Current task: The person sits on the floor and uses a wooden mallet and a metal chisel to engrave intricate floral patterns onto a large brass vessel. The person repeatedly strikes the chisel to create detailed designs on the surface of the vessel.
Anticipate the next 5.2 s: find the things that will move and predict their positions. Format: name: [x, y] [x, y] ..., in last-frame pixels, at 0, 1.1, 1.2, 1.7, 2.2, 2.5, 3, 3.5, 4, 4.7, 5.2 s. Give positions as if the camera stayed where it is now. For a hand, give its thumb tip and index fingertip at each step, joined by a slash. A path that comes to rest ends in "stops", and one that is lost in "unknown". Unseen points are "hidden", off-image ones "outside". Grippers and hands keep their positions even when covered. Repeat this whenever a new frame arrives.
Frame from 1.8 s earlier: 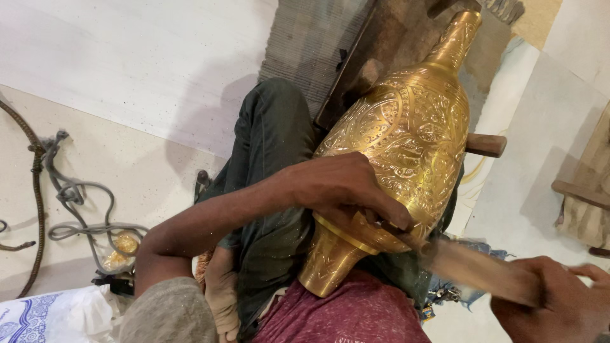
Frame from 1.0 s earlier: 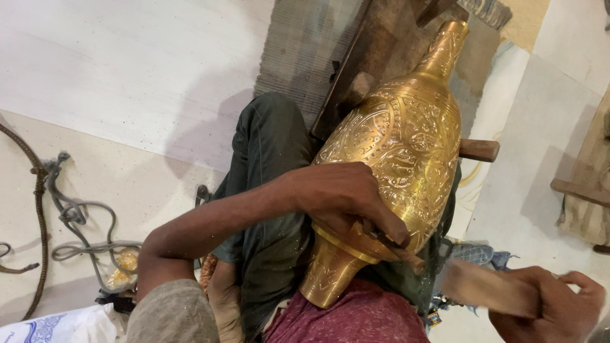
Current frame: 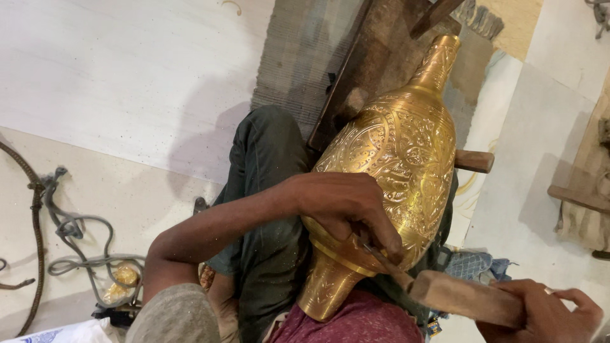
wooden mallet: [469, 299] [493, 280] [475, 281] [500, 316] [530, 337] [476, 299] [519, 338] [527, 342] outside [498, 327] [490, 308]
metal chisel: [388, 266] [402, 272] [404, 276] [409, 274] [413, 279] [415, 284] [413, 285] [412, 288] [414, 286] [417, 280] [423, 277]
left hand: [351, 239]/[395, 259] [381, 272]/[409, 266] [379, 271]/[411, 266] [393, 277]/[407, 269] [396, 279]/[411, 273] [391, 280]/[407, 274] [387, 276]/[406, 275] [385, 275]/[407, 279] [390, 273]/[414, 278] [392, 277]/[414, 278] [399, 276]/[415, 273]
right hand: [488, 309]/[500, 298] [437, 294]/[445, 295] [433, 291]/[446, 285] [489, 290]/[496, 308] [484, 304]/[488, 318] [481, 311]/[492, 302] [484, 300]/[489, 316] [481, 302]/[492, 309] [483, 301]/[500, 317] [478, 297]/[482, 310] [471, 311]/[479, 297]

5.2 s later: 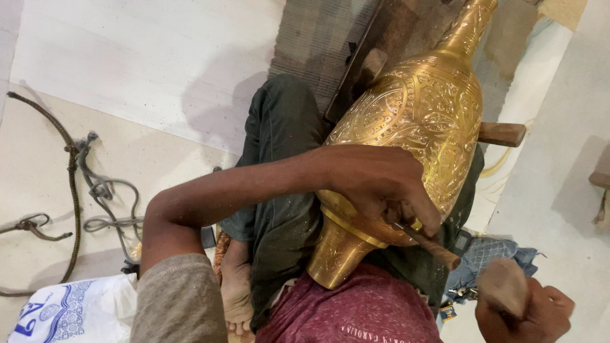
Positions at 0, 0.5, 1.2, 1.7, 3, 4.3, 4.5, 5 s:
wooden mallet: [505, 291] [551, 318] [545, 313] [492, 269] [551, 309] [482, 261] [479, 260] [548, 305]
metal chisel: [429, 245] [432, 240] [432, 234] [430, 231] [426, 229] [426, 226] [423, 226] [426, 220]
left hand: [405, 244]/[421, 240] [404, 242]/[431, 236] [394, 228]/[437, 226] [392, 224]/[430, 225] [390, 215]/[438, 218] [382, 213]/[431, 214] [381, 206]/[434, 214] [377, 206]/[431, 208]
right hand: [485, 293]/[494, 279] [484, 276]/[489, 297] [504, 276]/[523, 285] [474, 277]/[493, 280] [488, 269]/[503, 279] [485, 286]/[498, 272] [479, 282]/[494, 275] [492, 268]/[513, 268]

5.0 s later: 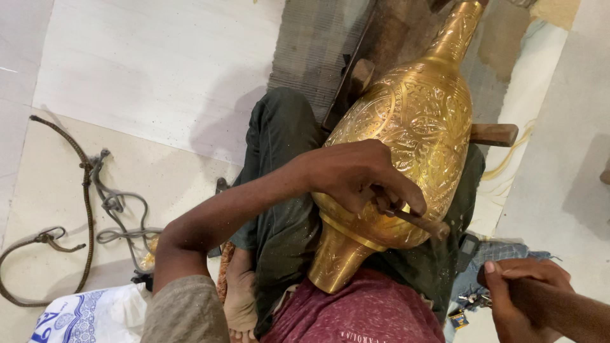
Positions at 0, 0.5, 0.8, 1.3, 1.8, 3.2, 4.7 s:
wooden mallet: [555, 307] [500, 264] [525, 281] [559, 289] [510, 265] [514, 259] [497, 235]
metal chisel: [419, 221] [418, 219] [418, 217] [418, 220] [416, 215] [414, 209] [414, 200]
left hand: [372, 209]/[422, 208] [377, 205]/[424, 207] [376, 208]/[422, 203] [379, 203]/[425, 206] [379, 203]/[421, 202] [372, 197]/[420, 195] [379, 204]/[416, 185]
right hand: [495, 270]/[517, 269] [498, 293]/[509, 279] [492, 269]/[503, 272] [486, 266]/[496, 279] [496, 276]/[515, 265] [493, 262]/[506, 253] [501, 263]/[522, 249]

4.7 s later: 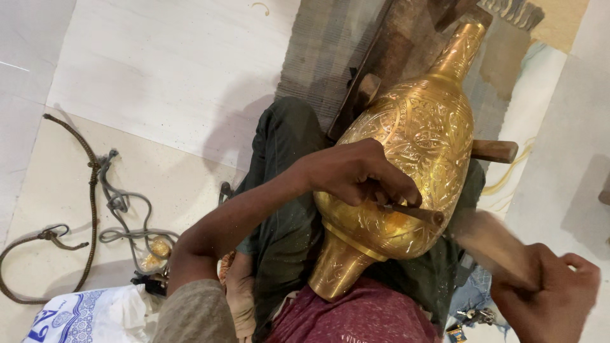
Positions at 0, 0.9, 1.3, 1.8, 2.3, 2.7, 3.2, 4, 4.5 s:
wooden mallet: [496, 250] [569, 274] [496, 237] [490, 241] [508, 280] [458, 254] [439, 218] [411, 223] [421, 225]
metal chisel: [416, 212] [413, 203] [413, 205] [411, 205] [396, 155] [395, 199] [393, 225] hidden hidden
left hand: [380, 214]/[417, 197] [366, 202]/[412, 192] [377, 195]/[414, 192] [381, 195]/[417, 194] [381, 160]/[405, 153] [375, 215]/[396, 188] [356, 222]/[397, 214] [347, 226]/[377, 226] [345, 231]/[368, 221]
right hand: [499, 277]/[519, 264] [487, 254]/[509, 253] [507, 279]/[518, 268] [494, 267]/[511, 264] [459, 282]/[471, 272] [388, 305]/[399, 279] [422, 276]/[442, 260] [489, 305]/[489, 270] [486, 294]/[487, 257]

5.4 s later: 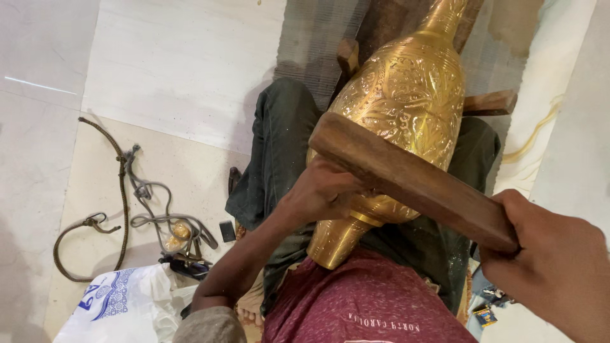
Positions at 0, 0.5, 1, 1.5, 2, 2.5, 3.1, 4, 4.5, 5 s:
wooden mallet: [415, 183] [451, 162] [435, 172] [439, 156] [451, 167] [509, 169] [528, 179] [578, 265] [586, 273] [504, 223]
metal chisel: hidden [386, 173] [375, 182] [398, 180] [399, 181] [412, 184] [418, 188] [420, 195] [421, 199] [416, 196]
left hand: [357, 195]/[374, 187] [355, 196]/[386, 154] [368, 192]/[393, 172] [373, 198]/[407, 157] [381, 200]/[410, 164] [386, 201]/[417, 173] [389, 200]/[422, 179] [387, 188]/[425, 187] [381, 186]/[426, 188] [380, 188]/[425, 190]
right hand: [494, 260]/[496, 228] [436, 239]/[448, 219] [495, 250]/[498, 216] [490, 231]/[507, 197] [495, 240]/[509, 211] [497, 225]/[526, 226] [493, 226]/[508, 221] [492, 233]/[506, 245] [497, 251]/[518, 244] [485, 271]/[505, 258]

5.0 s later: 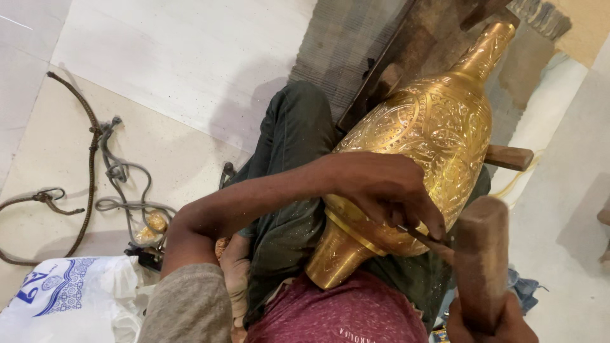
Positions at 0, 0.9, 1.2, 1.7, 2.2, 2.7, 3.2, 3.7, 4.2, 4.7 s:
wooden mallet: [481, 265] [474, 251] [458, 265] [456, 283] outside [435, 309] [434, 314] outside outside [432, 299]
metal chisel: [429, 242] [413, 184] [426, 202] [433, 266] [427, 275] [430, 277] [431, 277] [435, 278] [428, 276] [435, 273]
left hand: [391, 224]/[441, 239] [402, 214]/[412, 178] [384, 230]/[422, 209] [407, 257]/[440, 260] [399, 252]/[430, 267] [399, 253]/[430, 264] [403, 252]/[435, 269] [408, 256]/[436, 269] [394, 246]/[430, 264] [408, 253]/[448, 268]
right hand: [458, 307]/[477, 297] [403, 276]/[411, 274] [396, 276]/[403, 274] [411, 281]/[421, 279] [429, 300]/[435, 307] [430, 307]/[437, 307] [422, 311]/[438, 307] [423, 298]/[421, 310] [426, 301]/[437, 311] [413, 302]/[424, 299]

